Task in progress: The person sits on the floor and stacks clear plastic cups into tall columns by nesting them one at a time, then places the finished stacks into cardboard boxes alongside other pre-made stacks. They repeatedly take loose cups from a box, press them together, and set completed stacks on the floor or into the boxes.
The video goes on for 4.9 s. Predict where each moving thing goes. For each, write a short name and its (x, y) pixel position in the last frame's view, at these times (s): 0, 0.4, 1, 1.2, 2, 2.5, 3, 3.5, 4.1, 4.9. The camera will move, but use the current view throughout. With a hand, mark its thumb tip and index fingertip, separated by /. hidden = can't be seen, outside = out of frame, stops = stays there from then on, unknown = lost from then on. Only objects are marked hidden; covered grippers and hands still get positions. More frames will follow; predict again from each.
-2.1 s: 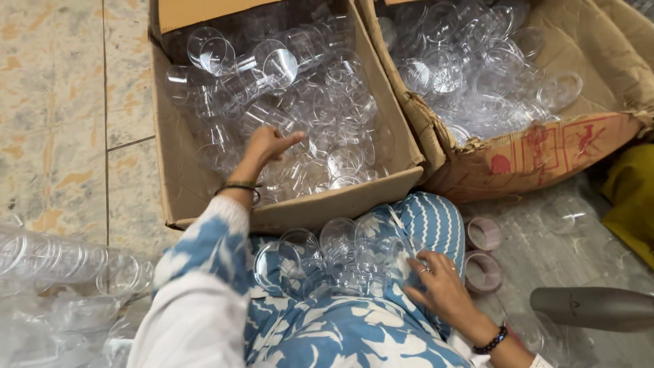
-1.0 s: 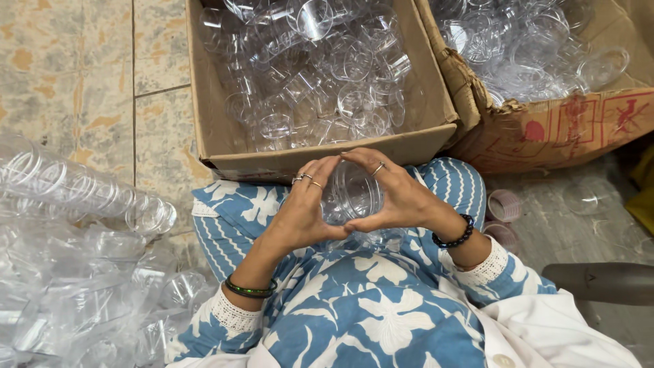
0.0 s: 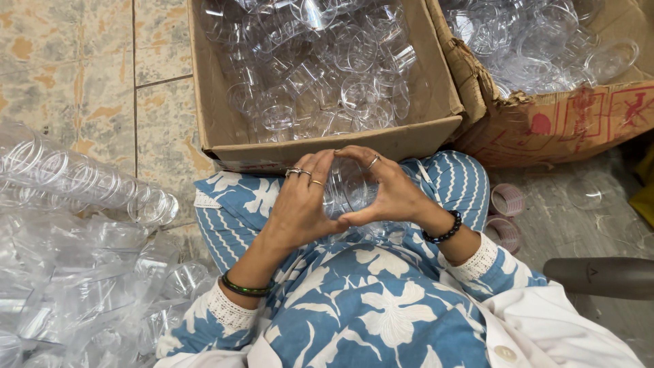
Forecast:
clear plastic cup: (340, 187) (336, 187) (333, 179) (335, 178) (342, 188) (336, 176) (335, 176) (330, 165) (327, 156) (268, 202)
clear plastic lid: (352, 186) (345, 187) (348, 178) (348, 177) (353, 188) (347, 177) (346, 176) (341, 165) (337, 156) (274, 201)
left hand: (346, 222)/(328, 152) (335, 215)/(330, 146) (332, 213)/(331, 149) (338, 211)/(333, 144) (340, 225)/(335, 145) (344, 212)/(324, 136) (340, 214)/(318, 137) (339, 201)/(322, 127) (334, 195)/(315, 115) (276, 233)/(246, 177)
right hand: (346, 218)/(342, 153) (329, 223)/(335, 147) (345, 213)/(344, 140) (339, 210)/(342, 139) (355, 226)/(335, 155) (345, 211)/(335, 141) (344, 210)/(332, 140) (339, 195)/(333, 130) (336, 186)/(331, 120) (269, 216)/(261, 179)

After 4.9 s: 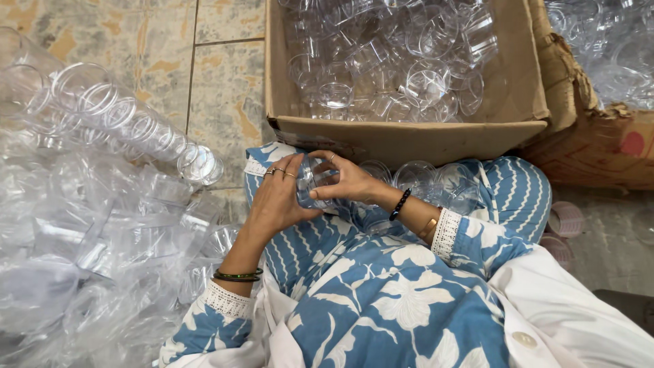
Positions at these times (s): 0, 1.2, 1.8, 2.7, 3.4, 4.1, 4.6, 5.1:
clear plastic cup: (315, 182) (202, 158) hidden hidden hidden hidden hidden hidden
clear plastic lid: (321, 182) (201, 155) hidden hidden hidden hidden hidden hidden
clear plastic cup: hidden hidden hidden (408, 148) (415, 180) (412, 182) (402, 161) (392, 171)
clear plastic lid: hidden hidden (376, 184) (469, 167) (432, 182) (426, 183) (410, 165) (396, 165)
left hand: (317, 214)/(298, 153) (178, 145)/(199, 161) (268, 90)/(252, 76) (412, 186)/(400, 105) (407, 219)/(415, 136) (412, 215)/(431, 143) (413, 179)/(401, 125) (386, 152)/(378, 138)
right hand: (315, 196)/(309, 157) (336, 163)/(334, 138) (380, 204)/(380, 190) (446, 204)/(485, 126) (420, 219)/(436, 148) (408, 216)/(421, 151) (406, 205)/(409, 145) (389, 201)/(410, 143)

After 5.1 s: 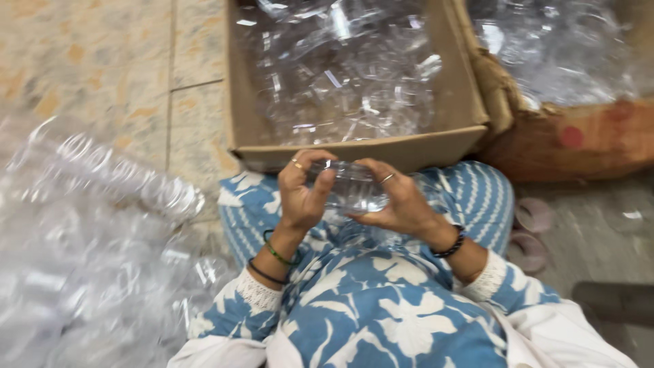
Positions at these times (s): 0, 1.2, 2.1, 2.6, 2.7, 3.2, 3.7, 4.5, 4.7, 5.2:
clear plastic cup: (347, 188) (200, 237) hidden hidden hidden hidden hidden hidden hidden hidden
clear plastic lid: (349, 182) (200, 233) hidden hidden hidden hidden hidden hidden hidden hidden
clear plastic cup: hidden (323, 70) (333, 175) (273, 165) (268, 169) (304, 182) (310, 180) (353, 184) (357, 184) (360, 191)
clear plastic lid: hidden hidden hidden hidden hidden (405, 217) (397, 232) (376, 180) (384, 180) (385, 190)
clear plastic cup: hidden hidden (380, 181) (323, 229) (323, 229) (323, 229) (323, 229) hidden hidden hidden
left hand: (336, 171)/(331, 159) (223, 229)/(179, 222) (299, 172)/(312, 146) (231, 159)/(281, 142) (227, 171)/(265, 146) (262, 170)/(309, 155) (272, 166)/(309, 160) (326, 173)/(339, 155) (328, 173)/(339, 152) (344, 181)/(348, 157)
right hand: (351, 216)/(360, 160) (319, 119)/(324, 59) (372, 215)/(390, 148) (355, 194)/(370, 157) (395, 171)/(413, 151) (415, 231)/(418, 207) (412, 240)/(402, 215) (367, 218)/(374, 152) (368, 223)/(375, 141) (363, 233)/(382, 156)

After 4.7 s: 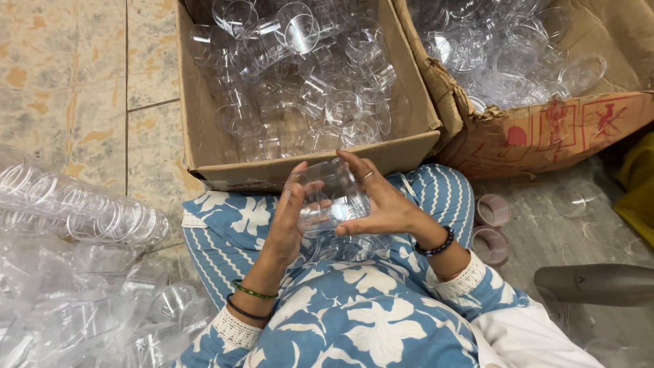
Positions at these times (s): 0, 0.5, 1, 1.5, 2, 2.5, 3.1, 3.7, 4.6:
clear plastic cup: (325, 196) (328, 203) (332, 199) (330, 201) (325, 205) (326, 211) (326, 242) (307, 229) (93, 210)
clear plastic lid: (350, 190) (353, 200) (357, 198) (354, 199) (351, 204) (351, 208) (332, 240) (309, 223) (87, 205)
left hand: (295, 188)/(305, 165) (311, 194)/(314, 169) (300, 190)/(309, 166) (300, 187)/(317, 168) (304, 196)/(309, 170) (304, 198)/(312, 174) (334, 278)/(324, 206) (310, 220)/(294, 199) (138, 195)/(47, 232)
right hand: (338, 234)/(339, 152) (334, 244)/(347, 166) (335, 243)/(349, 165) (331, 244)/(349, 165) (332, 251)/(347, 171) (333, 258)/(344, 174) (322, 287)/(322, 211) (316, 253)/(314, 201) (320, 216)/(319, 175)

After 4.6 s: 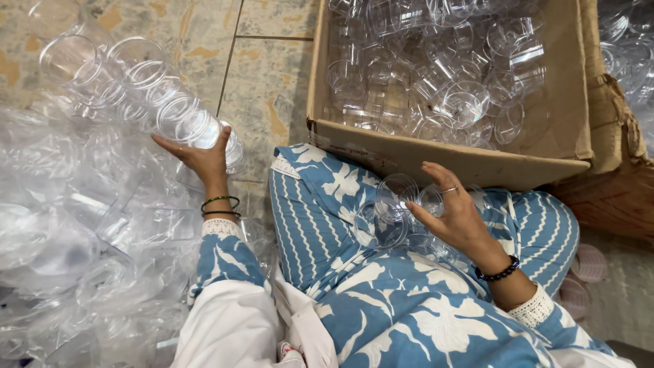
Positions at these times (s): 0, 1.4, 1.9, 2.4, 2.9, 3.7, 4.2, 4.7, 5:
clear plastic cup: (383, 222) (383, 208) (358, 186) (371, 190) (404, 201) (406, 207) (401, 208) (368, 200) (357, 203)
clear plastic lid: hidden hidden (384, 195) (423, 183) (426, 204) (426, 213) (407, 203) (369, 184) (357, 188)
left hand: (229, 124)/(149, 132) (323, 218)/(275, 174) (315, 186)/(352, 149) (348, 164)/(379, 157) (391, 185)/(395, 163) (390, 192)/(395, 165) (398, 240)/(407, 184) (381, 215)/(358, 172) (355, 206)/(345, 177)
right hand: (409, 207)/(425, 166) (402, 201)/(402, 196) (366, 209)/(374, 186) (455, 188)/(452, 162) (415, 235)/(431, 164) (413, 252)/(432, 174) (405, 227)/(411, 162) (379, 232)/(390, 175) (370, 229)/(371, 177)

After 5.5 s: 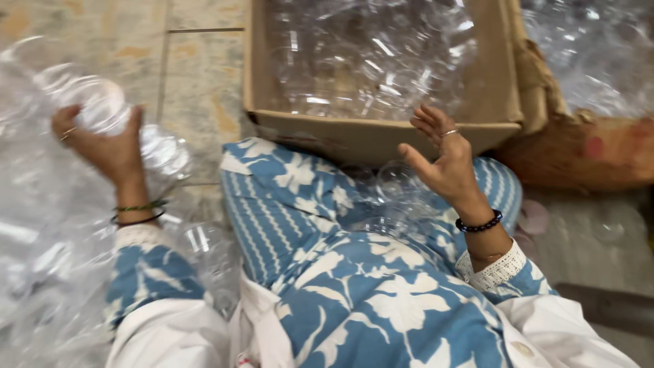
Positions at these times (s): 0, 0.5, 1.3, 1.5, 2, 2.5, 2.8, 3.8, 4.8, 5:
clear plastic cup: hidden hidden (380, 61) (394, 70) (336, 212) (350, 227) (349, 231) (351, 229) (357, 224) (347, 205)
clear plastic lid: hidden hidden (454, 205) (452, 201) (344, 211) (358, 224) (357, 229) (357, 228) (363, 222) (352, 202)
left hand: (137, 117)/(73, 102) (292, 112)/(271, 91) (422, 79)/(395, 79) (402, 66)/(383, 74) (324, 238)/(324, 169) (341, 251)/(334, 194) (337, 250)/(341, 198) (343, 256)/(342, 197) (358, 252)/(342, 190) (354, 242)/(342, 174)
right hand: (401, 149)/(424, 107) (370, 196)/(386, 162) (444, 220)/(473, 198) (436, 217)/(470, 194) (357, 247)/(351, 190) (377, 259)/(358, 202) (375, 266)/(359, 209) (371, 263)/(368, 210) (354, 240)/(355, 203) (344, 222)/(337, 176)

